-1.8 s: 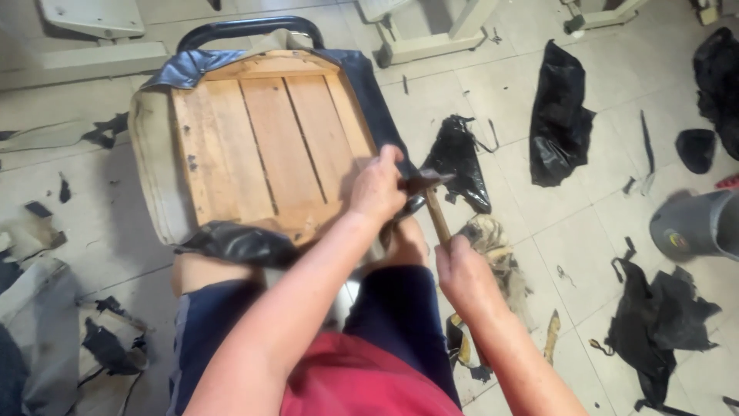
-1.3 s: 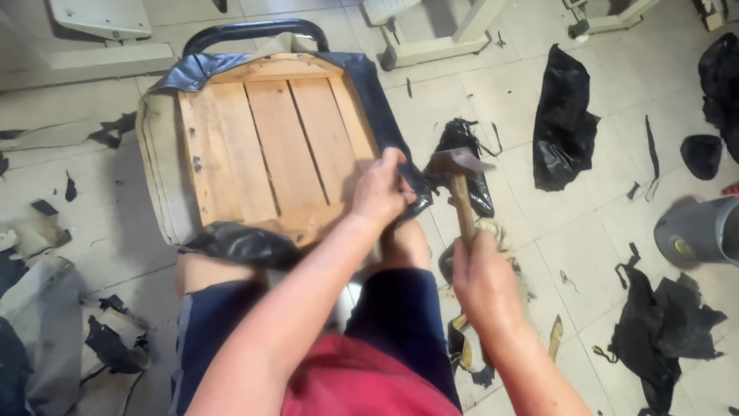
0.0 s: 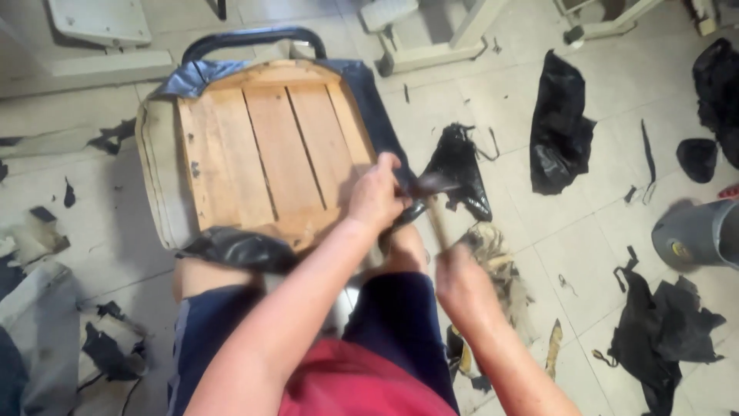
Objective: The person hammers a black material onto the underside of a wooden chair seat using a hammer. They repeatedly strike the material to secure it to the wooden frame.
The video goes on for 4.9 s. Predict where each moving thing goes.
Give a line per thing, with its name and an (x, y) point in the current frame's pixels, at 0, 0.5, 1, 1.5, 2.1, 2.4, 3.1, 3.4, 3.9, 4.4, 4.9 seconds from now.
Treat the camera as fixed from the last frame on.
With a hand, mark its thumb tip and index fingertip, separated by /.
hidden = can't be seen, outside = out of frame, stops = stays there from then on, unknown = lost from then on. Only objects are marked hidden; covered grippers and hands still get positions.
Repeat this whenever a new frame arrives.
hammer with wooden handle: (438, 220) (459, 207) (446, 213) (439, 226) (470, 216) (447, 233) (442, 231) (472, 219) (481, 213) (492, 214) (479, 212)
left hand: (411, 206)/(397, 168) (410, 205)/(399, 169) (405, 204)/(394, 167) (405, 201)/(396, 168) (408, 204)/(398, 168) (390, 202)/(397, 194) (393, 233)/(400, 216) (389, 230)/(399, 218) stops
right hand: (440, 259)/(450, 267) (451, 249)/(464, 259) (444, 247)/(455, 259) (441, 252)/(453, 261) (456, 251)/(470, 266) (445, 267)/(456, 286) (441, 268)/(453, 276) (461, 257)/(466, 267) (460, 249)/(472, 258) (466, 255)/(476, 262) (465, 250)/(472, 253)

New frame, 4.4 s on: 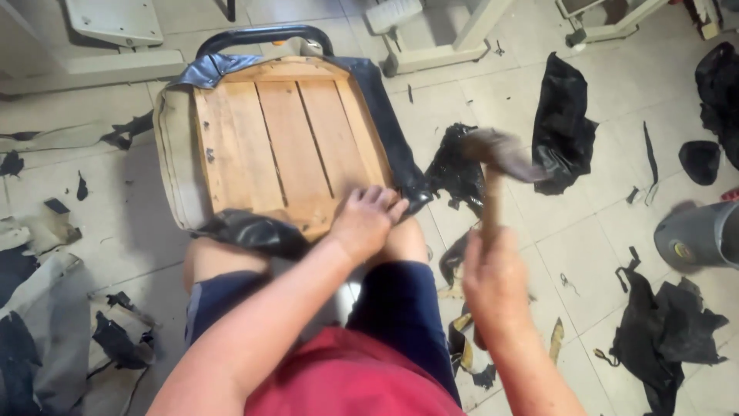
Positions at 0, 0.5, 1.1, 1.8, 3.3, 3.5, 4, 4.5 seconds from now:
hammer with wooden handle: (493, 199) (480, 197) (436, 215) (462, 195) (495, 218) (466, 242) (460, 289) (524, 210)
left hand: (391, 220)/(404, 206) (391, 219)/(404, 206) (391, 218)/(404, 205) (388, 217)/(404, 205) (385, 215)/(405, 199) (394, 212)/(407, 197) (408, 200)/(410, 191) (393, 202)/(407, 190)
right hand: (467, 238)/(477, 246) (467, 233)/(473, 237) (437, 241)/(448, 246) (454, 227)/(471, 235) (480, 245)/(477, 252) (456, 260)/(459, 275) (463, 308)/(439, 276) (505, 203)/(507, 199)

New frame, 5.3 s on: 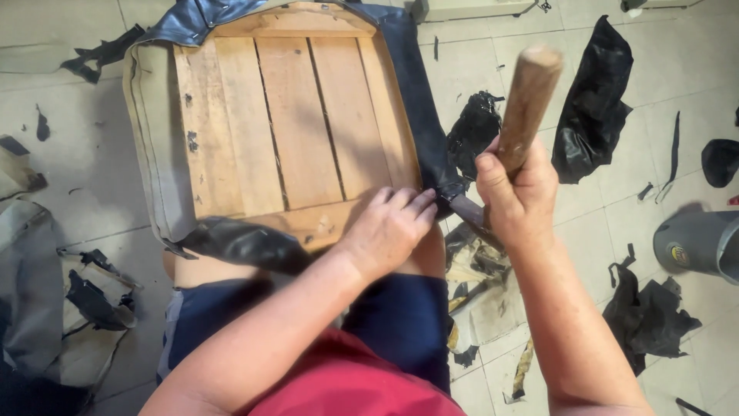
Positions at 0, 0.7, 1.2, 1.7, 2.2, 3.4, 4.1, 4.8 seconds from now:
hammer with wooden handle: (510, 156) (514, 138) (443, 104) (455, 97) (451, 89) (418, 379) (493, 271) (495, 247)
right hand: (483, 153)/(481, 156) (486, 136)/(488, 143) (426, 118)/(435, 129) (432, 102)/(437, 117) (427, 93)/(435, 106) outside (486, 321)/(466, 325) (474, 289)/(469, 296)

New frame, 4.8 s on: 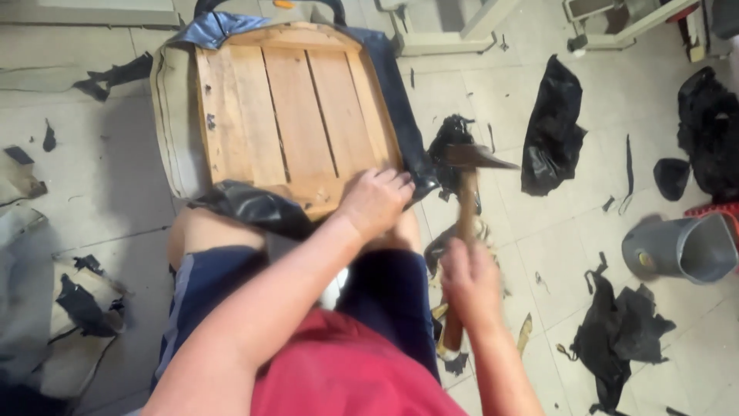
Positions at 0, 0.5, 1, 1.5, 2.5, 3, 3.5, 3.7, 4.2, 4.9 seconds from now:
hammer with wooden handle: (466, 208) (448, 226) (467, 220) (453, 225) (492, 224) (468, 223) (474, 221) (451, 219) (454, 218) (450, 212)
right hand: (451, 245)/(448, 255) (444, 245)/(434, 256) (457, 246)/(450, 258) (441, 251)/(441, 270) (467, 262)/(463, 275) (451, 255)/(449, 270) (445, 253)/(445, 266) (433, 249)/(440, 262) (434, 250)/(432, 263) (445, 256)/(451, 263)

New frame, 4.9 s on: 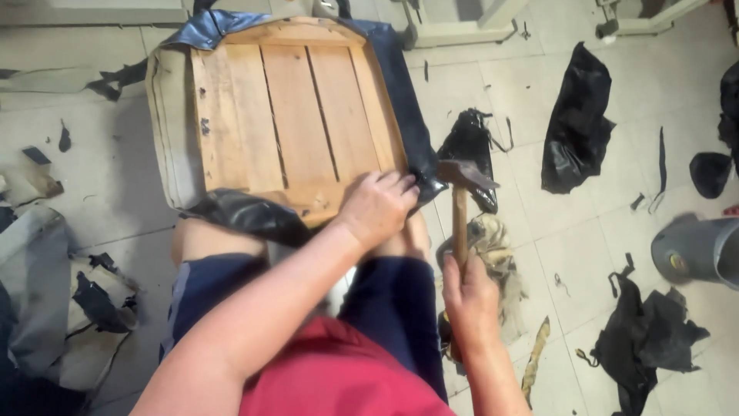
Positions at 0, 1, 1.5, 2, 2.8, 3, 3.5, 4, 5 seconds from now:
hammer with wooden handle: (460, 220) (475, 213) (457, 217) (493, 203) (471, 216) (486, 206) (494, 219) (483, 156) (453, 168)
wooden chair seat with black vinyl cover: (296, 121) (291, 124) (295, 125) (293, 128) (292, 135) (294, 130) (299, 136) (302, 128) (280, 87)
left hand: (407, 203)/(416, 193) (411, 206)/(417, 197) (412, 205)/(415, 199) (427, 215)/(419, 210) (372, 246)/(350, 146) (346, 230)/(328, 162) (345, 234)/(329, 169) (230, 103)/(165, 112) (221, 73)/outside
right hand: (453, 266)/(459, 273) (462, 254)/(474, 264) (458, 257)/(476, 255) (486, 249)/(487, 260) (473, 258)/(477, 271) (475, 250)/(481, 256) (481, 261)/(485, 277) (457, 162)/(464, 164) (407, 189)/(426, 181)

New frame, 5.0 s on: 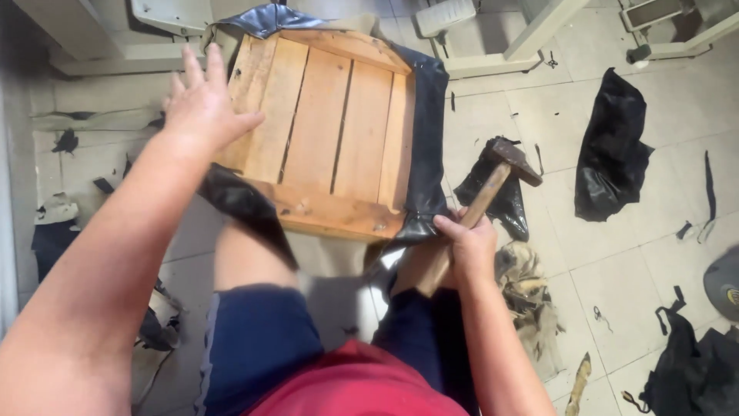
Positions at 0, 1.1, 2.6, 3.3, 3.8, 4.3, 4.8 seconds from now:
hammer with wooden handle: (483, 200) (467, 268) (460, 264) (498, 281) (435, 269) (448, 267) (491, 326)
wooden chair seat with black vinyl cover: (322, 129) (314, 147) (327, 149) (321, 147) (314, 149) (325, 142) (326, 139)
left hand: (272, 119)/(221, 48) (372, 189)/(368, 151) (372, 187)/(369, 153) (372, 188)/(369, 154) (372, 189)/(369, 152) (375, 185)/(371, 151) (385, 186)/(369, 145)
right hand: (438, 220)/(457, 212) (454, 317)/(471, 316) (444, 308)/(453, 313) (474, 321)/(484, 335) (432, 306)/(447, 319) (441, 302)/(457, 308) (482, 365)/(494, 367)

